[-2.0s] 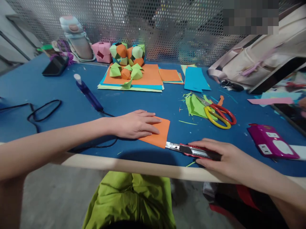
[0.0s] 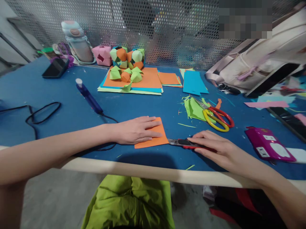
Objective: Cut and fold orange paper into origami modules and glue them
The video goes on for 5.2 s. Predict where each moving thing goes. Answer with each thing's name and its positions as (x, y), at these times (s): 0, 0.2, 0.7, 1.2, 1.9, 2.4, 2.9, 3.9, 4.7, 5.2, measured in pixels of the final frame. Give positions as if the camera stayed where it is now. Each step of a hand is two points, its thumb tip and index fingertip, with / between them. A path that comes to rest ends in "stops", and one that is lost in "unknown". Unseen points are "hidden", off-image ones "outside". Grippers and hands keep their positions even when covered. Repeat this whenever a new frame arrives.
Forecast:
red and black utility knife: (192, 144) (192, 144) (192, 146) (192, 147) (190, 154) (188, 155) (187, 156) (176, 158) (166, 157) (162, 157)
right hand: (197, 150)/(185, 141) (196, 149)/(184, 141) (196, 151)/(183, 143) (195, 152)/(183, 144) (194, 158)/(183, 147) (195, 161)/(184, 150) (195, 162)/(185, 151) (182, 163)/(172, 152) (173, 163)/(163, 152) (169, 162)/(159, 153)

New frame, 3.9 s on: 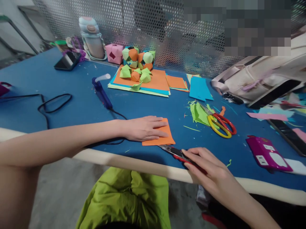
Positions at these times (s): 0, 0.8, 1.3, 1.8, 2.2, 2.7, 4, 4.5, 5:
red and black utility knife: (182, 157) (171, 156) (167, 155) (166, 155) (166, 154) (200, 131) hidden hidden hidden
folded orange paper sheet: (159, 133) (159, 133) (158, 133) (158, 133) (157, 133) (159, 132) (165, 113) (158, 114) (152, 104)
left hand: (157, 139)/(167, 137) (158, 139)/(167, 136) (157, 139)/(167, 137) (157, 139)/(167, 137) (158, 140)/(167, 137) (160, 134)/(166, 129) (151, 107)/(150, 110) (153, 103)/(147, 105) (153, 101)/(151, 101)
right hand: (188, 162)/(178, 151) (178, 161)/(169, 150) (175, 160)/(166, 150) (175, 161)/(165, 151) (173, 161)/(164, 152) (204, 139)/(200, 130) (179, 117)/(177, 119) (178, 115)/(175, 109) (170, 107)/(172, 108)

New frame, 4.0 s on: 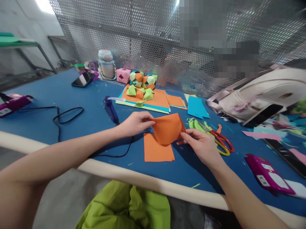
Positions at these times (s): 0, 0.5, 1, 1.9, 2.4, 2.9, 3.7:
folded orange paper sheet: (168, 129) (162, 130) (156, 121) (156, 120) (155, 135) (165, 120) (166, 121)
left hand: (155, 123)/(154, 125) (158, 120)/(152, 121) (158, 118)/(155, 117) (157, 118)/(155, 118) (166, 132)/(160, 130) (155, 119)/(148, 118) (160, 127)/(162, 116)
right hand: (181, 133)/(178, 135) (180, 131)/(176, 126) (173, 124)/(174, 125) (173, 124)/(175, 118) (150, 146)/(159, 119) (174, 125)/(175, 115) (167, 127)/(176, 109)

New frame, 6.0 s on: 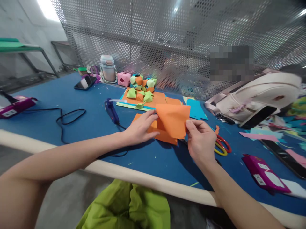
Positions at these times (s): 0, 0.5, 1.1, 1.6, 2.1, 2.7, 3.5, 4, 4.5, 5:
folded orange paper sheet: (156, 130) (151, 131) (151, 131) (151, 131) (153, 128) (155, 129) (153, 126) (161, 121) (159, 123) (156, 124)
folded orange paper sheet: (173, 120) (163, 125) (156, 117) (157, 124) (155, 127) (156, 129) hidden hidden hidden hidden
left hand: (158, 132)/(160, 119) (150, 121)/(155, 103) (147, 113)/(148, 114) (143, 114)/(144, 107) (139, 118)/(142, 111) (138, 123)/(142, 121) (153, 139)/(153, 134) (149, 126)/(153, 125) (147, 129)/(150, 125) (147, 125)/(146, 124)
right hand: (187, 121)/(187, 122) (176, 125)/(178, 130) (169, 129)/(172, 122) (174, 123)/(172, 119) (172, 121)/(170, 119) (172, 126)/(167, 124) (168, 121)/(167, 118) (166, 130)/(164, 126) (164, 133)/(162, 130) (165, 135)/(163, 129)

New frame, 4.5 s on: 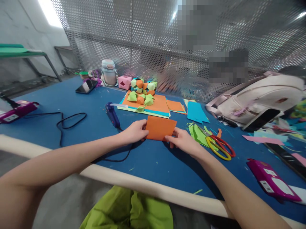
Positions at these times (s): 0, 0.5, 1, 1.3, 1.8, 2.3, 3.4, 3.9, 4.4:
red and black utility knife: hidden hidden (201, 153) (198, 149) (193, 151) (193, 154) (197, 160) (197, 163) (198, 166)
folded orange paper sheet: (160, 128) (157, 129) (162, 128) (167, 128) (168, 128) (168, 130) (177, 139) (169, 140) (168, 141)
left hand: (148, 133)/(151, 129) (148, 129)/(147, 128) (150, 128)/(151, 127) (152, 129)/(153, 127) (151, 132)/(153, 129) (149, 134)/(150, 129) (167, 140)/(175, 139) (165, 141)/(172, 141) (165, 141)/(172, 142)
right hand: (166, 138)/(163, 134) (167, 139)/(164, 132) (204, 161)/(201, 153) (203, 156)/(197, 148) (195, 156)/(186, 150) (196, 159)/(188, 153) (200, 164)/(191, 158) (200, 168)/(191, 162) (202, 173)/(193, 165)

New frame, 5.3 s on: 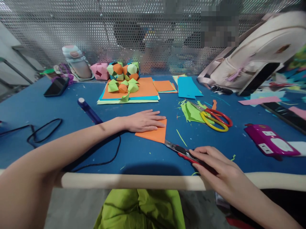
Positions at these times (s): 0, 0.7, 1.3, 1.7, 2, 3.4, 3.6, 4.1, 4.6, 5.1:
red and black utility knife: (189, 156) (183, 158) (178, 159) (176, 161) (175, 160) (163, 155) (159, 153) (153, 151) (200, 110) (195, 97)
left hand: (155, 129)/(164, 127) (155, 129)/(164, 127) (156, 129)/(163, 127) (156, 130)/(163, 127) (156, 130)/(164, 126) (155, 130)/(164, 127) (155, 131)/(164, 127) (156, 130)/(164, 127) (156, 129)/(164, 121) (153, 127)/(160, 116)
right hand: (196, 161)/(186, 152) (191, 166)/(183, 156) (185, 167)/(177, 157) (183, 169)/(177, 157) (181, 168)/(174, 157) (166, 159)/(161, 151) (164, 159)/(158, 151) (159, 157)/(152, 151) (204, 117)/(201, 110) (195, 100)/(195, 97)

